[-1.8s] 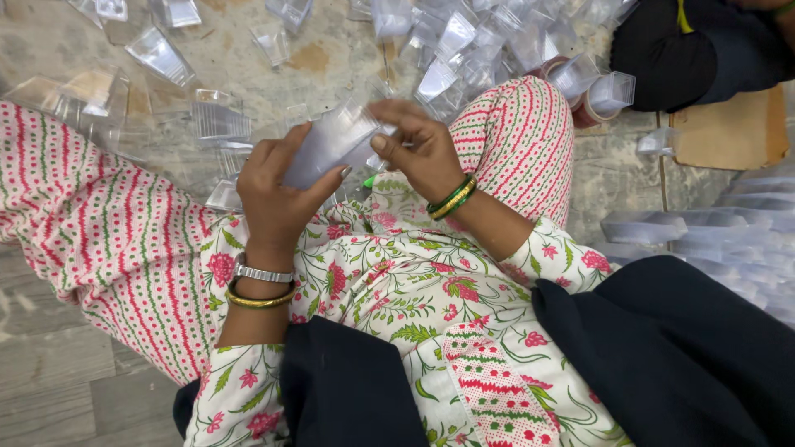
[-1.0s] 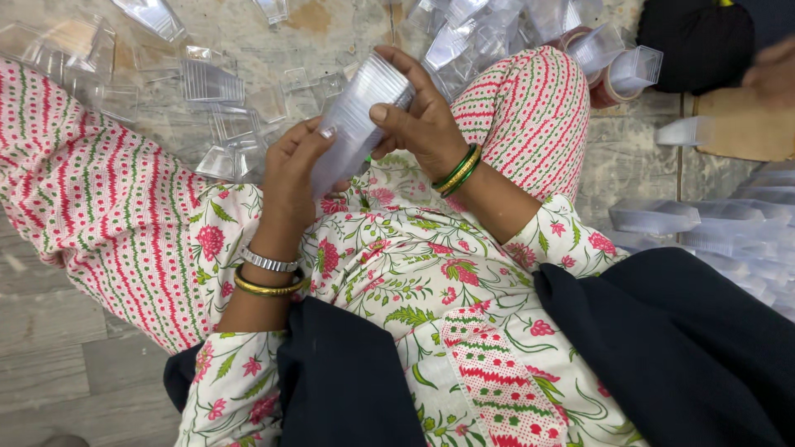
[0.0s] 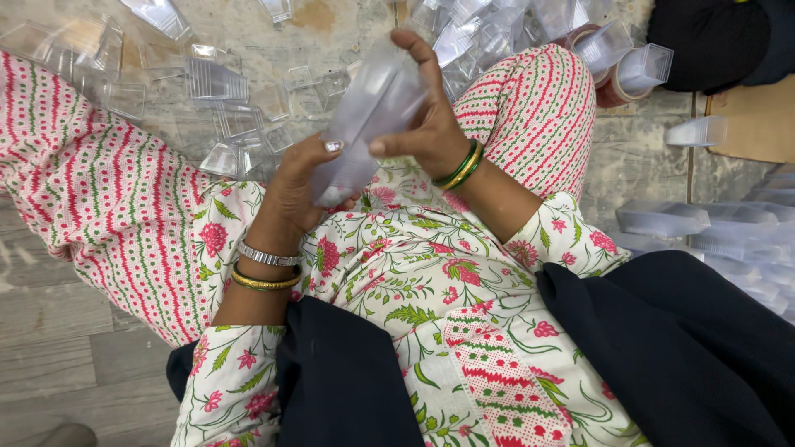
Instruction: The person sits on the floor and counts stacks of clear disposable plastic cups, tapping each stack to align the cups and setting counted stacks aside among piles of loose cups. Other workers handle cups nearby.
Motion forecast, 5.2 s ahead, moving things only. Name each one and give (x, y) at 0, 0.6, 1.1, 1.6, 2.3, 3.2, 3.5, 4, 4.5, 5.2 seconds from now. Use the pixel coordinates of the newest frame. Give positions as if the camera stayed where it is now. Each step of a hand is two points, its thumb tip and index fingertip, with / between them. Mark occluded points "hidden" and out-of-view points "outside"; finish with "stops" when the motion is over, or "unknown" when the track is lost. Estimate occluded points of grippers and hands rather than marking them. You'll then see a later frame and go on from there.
stack of clear plastic cups: (366, 120) (385, 98) (393, 89) (396, 81) (404, 72) (325, 142) (270, 120) (244, 107) (270, 108) (285, 104)
green utility knife: (370, 154) (370, 154) (370, 154) (370, 154) (370, 154) (370, 154) (370, 154) (375, 122) (360, 74) (366, 104)
left hand: (333, 144)/(354, 139) (307, 138)/(345, 145) (265, 131)/(342, 127) (257, 133)/(331, 129) (270, 124)/(333, 118) (343, 170)/(309, 104) (310, 142)/(287, 110) (288, 134)/(222, 93) (304, 134)/(239, 88) (295, 134)/(246, 78)
right hand: (376, 150)/(404, 39) (400, 124)/(417, 23) (395, 125)/(416, 23) (399, 113)/(423, 19) (404, 113)/(426, 22) (348, 205)/(343, 87) (414, 121)/(417, 103) (388, 137)/(384, 135) (362, 89)/(368, 77) (370, 118)/(359, 89)

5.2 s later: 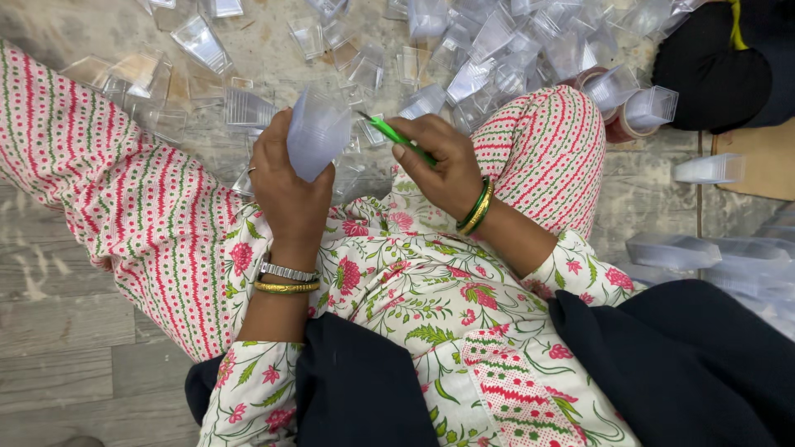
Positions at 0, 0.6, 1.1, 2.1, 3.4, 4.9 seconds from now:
stack of clear plastic cups: (318, 134) (325, 135) (358, 143) (394, 128) (389, 140) (381, 148)
green utility knife: (395, 137) (379, 149) (403, 96) (373, 102) stops
left hand: (324, 161)/(287, 110) (327, 166)/(292, 114) (360, 173)/(335, 121) (349, 166)/(347, 155) stops
right hand: (396, 149)/(388, 123) (389, 158)/(376, 142) (406, 113)/(407, 96) (404, 135)/(434, 64) (397, 147)/(423, 77) (388, 161)/(411, 86)

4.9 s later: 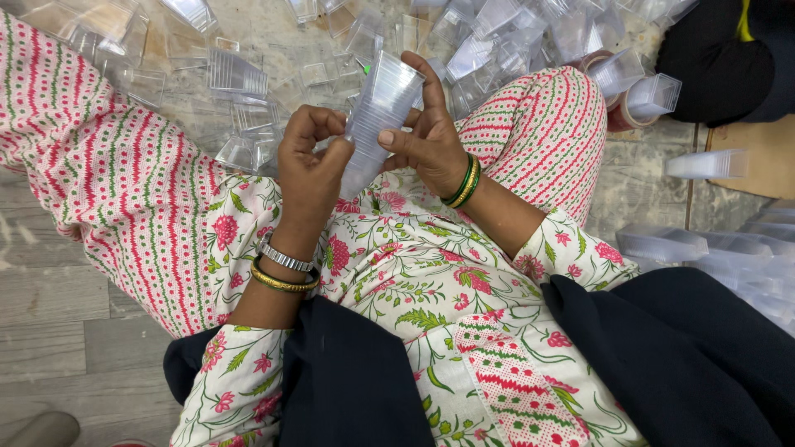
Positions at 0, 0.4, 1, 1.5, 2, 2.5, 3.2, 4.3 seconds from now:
stack of clear plastic cups: (376, 122) (376, 126) (374, 129) (371, 132) (369, 134) (365, 138) (362, 140) (359, 144)
right hand: (383, 135)/(410, 56) (382, 139)/(408, 59) (381, 144)/(401, 62) (377, 147)/(398, 64) (374, 153)/(395, 67) (371, 159)/(388, 73) (369, 166)/(382, 75) (367, 171)/(378, 83)

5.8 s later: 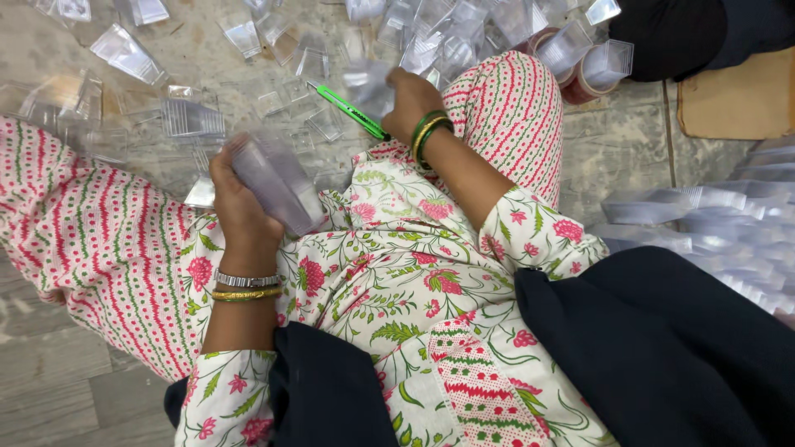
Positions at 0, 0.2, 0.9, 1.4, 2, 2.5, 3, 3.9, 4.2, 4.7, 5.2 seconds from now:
stack of clear plastic cups: (276, 184) (289, 181) (356, 198) (634, 139) (615, 173) (615, 173) (615, 173) (615, 173) hidden hidden hidden
stack of clear plastic cups: (368, 84) (364, 86) (368, 88) (368, 88) (368, 88) (360, 88) (240, 115) (246, 114) (246, 118) (146, 117) (183, 119)
left hand: (225, 147)/(247, 134) (235, 147)/(262, 132) (307, 143)/(355, 135) (190, 160)/(228, 150) (191, 123)/(198, 115) (251, 120)/(249, 100) (271, 136)/(223, 81) (262, 122)/(227, 82) (265, 120)/(225, 91) (131, 108)/(128, 98) (162, 99)/(173, 103)
right hand: (379, 117)/(386, 76) (368, 117)/(368, 49) (372, 260)/(353, 139) (669, 119)/(649, 116) (506, 76)/(509, 60) (375, 85)/(374, 60) (301, 88)/(289, 67) (268, 37)/(274, 35) (297, 13)/(287, 8) (177, 105)/(140, 80) (258, 100)/(260, 66)

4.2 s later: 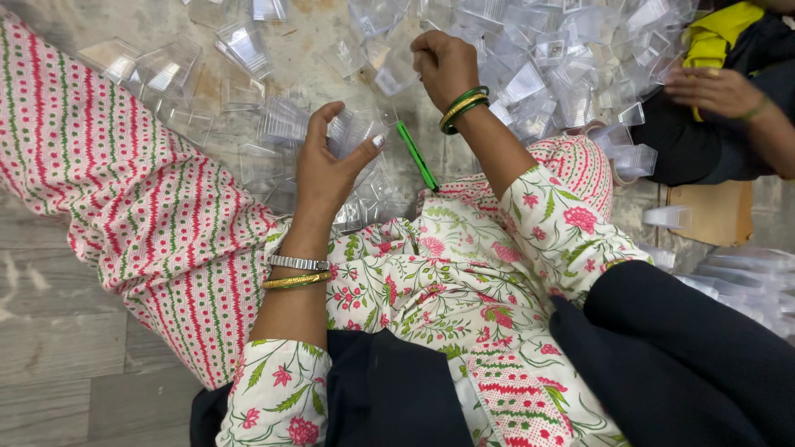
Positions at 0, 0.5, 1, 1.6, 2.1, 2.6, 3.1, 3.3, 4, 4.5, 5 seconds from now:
stack of clear plastic cups: (355, 137) (282, 116) (301, 124) (347, 116) (339, 123) (347, 108) (350, 112) (354, 121) (356, 116) (367, 118) (367, 119)
left hand: (378, 144)/(343, 107) (286, 108)/(269, 94) (299, 103)/(294, 106) (359, 124)/(334, 103) (353, 121)/(329, 116) (354, 120)/(331, 103) (356, 123)/(335, 108) (362, 130)/(338, 119) (361, 129)/(336, 115) (372, 138)/(343, 118) (371, 139)/(340, 119)
right hand: (417, 55)/(409, 48) (294, 108)/(272, 77) (358, 120)/(374, 92) (374, 11)/(357, 19) (376, 13)/(379, 21) (395, 57)/(368, 51) (382, 133)/(381, 123) (426, 51)/(423, 46) (399, 31)/(397, 22) (412, 107)/(411, 81) (414, 93)/(397, 67)

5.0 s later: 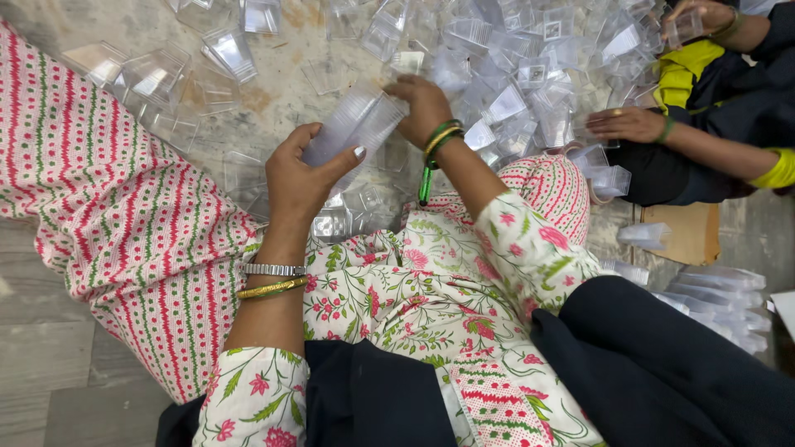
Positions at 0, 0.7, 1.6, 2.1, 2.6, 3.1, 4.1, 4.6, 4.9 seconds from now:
stack of clear plastic cups: (354, 132) (379, 166) (448, 186) (451, 183) (450, 175) (441, 181) (434, 188) stops
left hand: (357, 151)/(327, 131) (368, 182)/(360, 162) (422, 229)/(388, 167) (443, 236)/(395, 160) (425, 221)/(394, 183) (392, 208)/(391, 199) (396, 213)/(392, 210) stops
right hand: (401, 109)/(384, 83) (420, 134)/(424, 101) (481, 187)/(472, 128) (482, 170)/(472, 120) (442, 209)/(486, 114) (433, 213)/(483, 120) (424, 219)/(471, 126) stops

